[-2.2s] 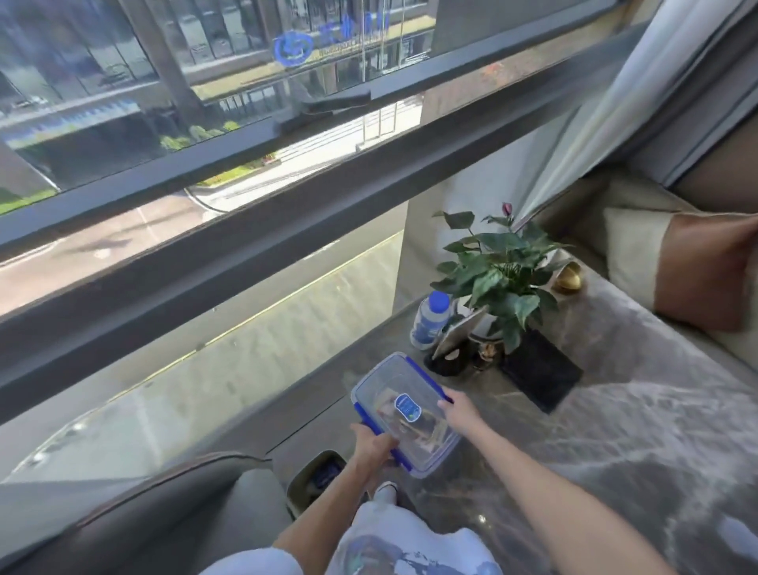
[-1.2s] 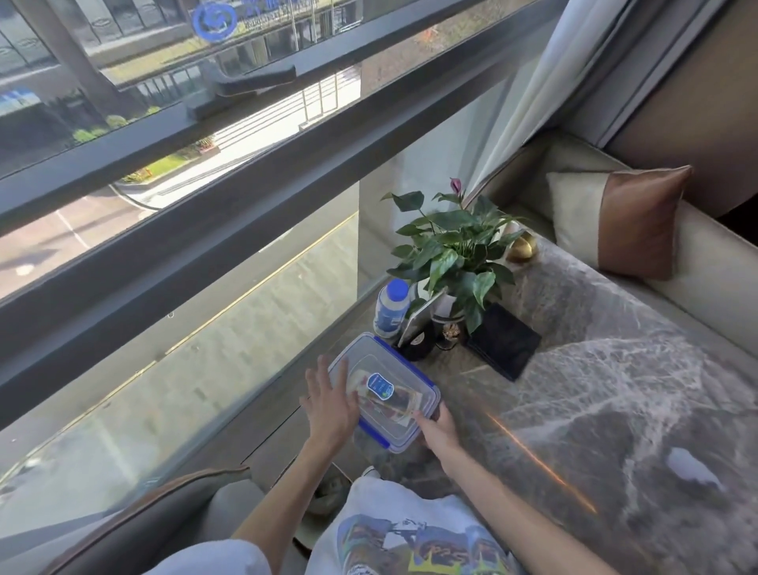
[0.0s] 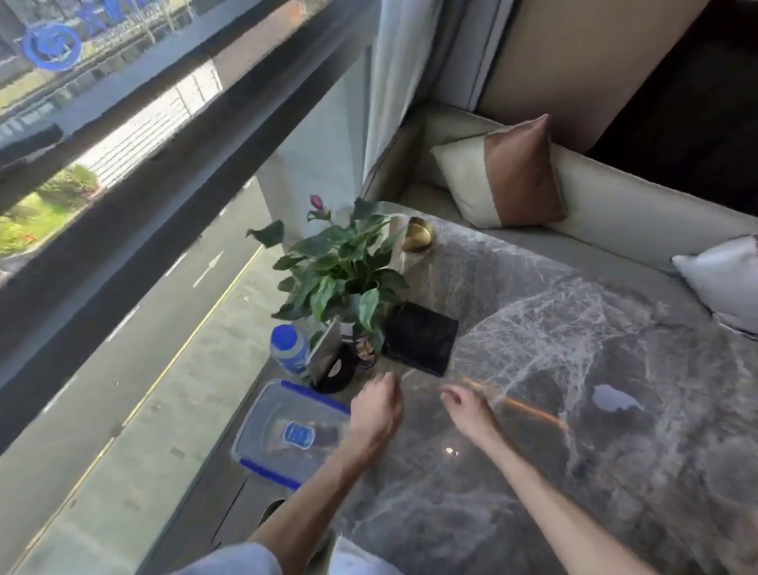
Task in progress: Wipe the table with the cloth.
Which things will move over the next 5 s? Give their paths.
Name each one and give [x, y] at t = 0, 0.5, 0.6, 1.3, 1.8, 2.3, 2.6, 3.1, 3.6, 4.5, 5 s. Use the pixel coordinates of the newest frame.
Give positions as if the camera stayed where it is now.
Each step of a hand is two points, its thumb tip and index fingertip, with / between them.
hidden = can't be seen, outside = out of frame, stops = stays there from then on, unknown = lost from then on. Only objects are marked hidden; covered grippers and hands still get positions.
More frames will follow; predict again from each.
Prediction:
dark folded cloth: [420, 338] [429, 333] [429, 333] [429, 332] [461, 344] [552, 412] [674, 467] outside [708, 390] [605, 408] [599, 415]
left hand: [396, 384]/[393, 389] [418, 330]/[394, 314] [418, 336]/[393, 320] [418, 341]/[397, 331] [470, 382]/[484, 355] [557, 474]/[583, 459] [702, 556]/[697, 504] [672, 462]/[629, 415] [564, 437]/[552, 406] [555, 437]/[541, 404] [554, 440]/[540, 403]
right hand: [444, 396]/[439, 388] [450, 366]/[442, 340] [452, 373]/[442, 344] [448, 368]/[441, 341] [504, 323]/[473, 331] [578, 428]/[560, 420] [694, 487]/[687, 487] outside/[756, 432] [698, 381]/[688, 382] [568, 404]/[579, 380] [570, 417]/[574, 390]

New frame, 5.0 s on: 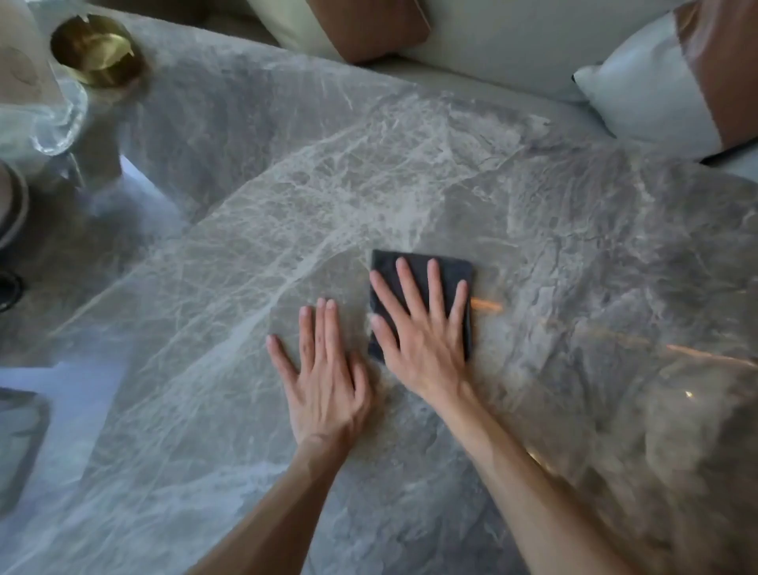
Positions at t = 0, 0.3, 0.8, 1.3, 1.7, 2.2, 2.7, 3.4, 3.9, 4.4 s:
dark folded cloth: [420, 305] [478, 243] [465, 247] [452, 250] [461, 243] [529, 254] [451, 451] [457, 482] [345, 354] [215, 458]
left hand: [353, 359]/[326, 305] [354, 359]/[328, 305] [354, 357]/[333, 308] [353, 355]/[336, 308] [354, 354]/[337, 306] [358, 361]/[326, 305] [393, 431]/[383, 393] [398, 459]/[397, 447] [286, 359]/[292, 346] [152, 483]/[143, 475]
right hand: [377, 317]/[382, 273] [431, 235]/[451, 204] [423, 246]/[437, 209] [408, 256]/[412, 216] [417, 252]/[423, 212] [482, 251]/[493, 214] [443, 516]/[398, 480] [479, 498]/[484, 475] [387, 353]/[378, 331] [257, 469]/[277, 419]

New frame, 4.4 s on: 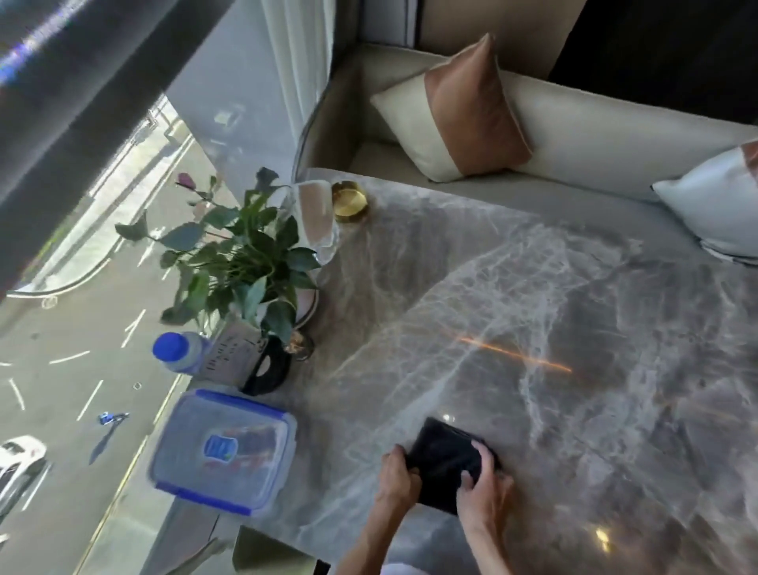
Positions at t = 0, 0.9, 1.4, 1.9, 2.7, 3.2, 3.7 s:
dark folded cloth: [449, 465] [368, 299] [362, 307] stops
left hand: [410, 475]/[410, 469] [336, 308]/[339, 296] [371, 325]/[354, 294] [396, 347]/[359, 311] [374, 336]/[357, 300] [354, 330]/[355, 284] [345, 342]/[347, 315]
right hand: [464, 477]/[473, 446] [390, 305]/[385, 285] [391, 332]/[395, 299] [385, 297]/[391, 292] [388, 324]/[385, 294] [379, 342]/[386, 297] [388, 340]/[391, 323]

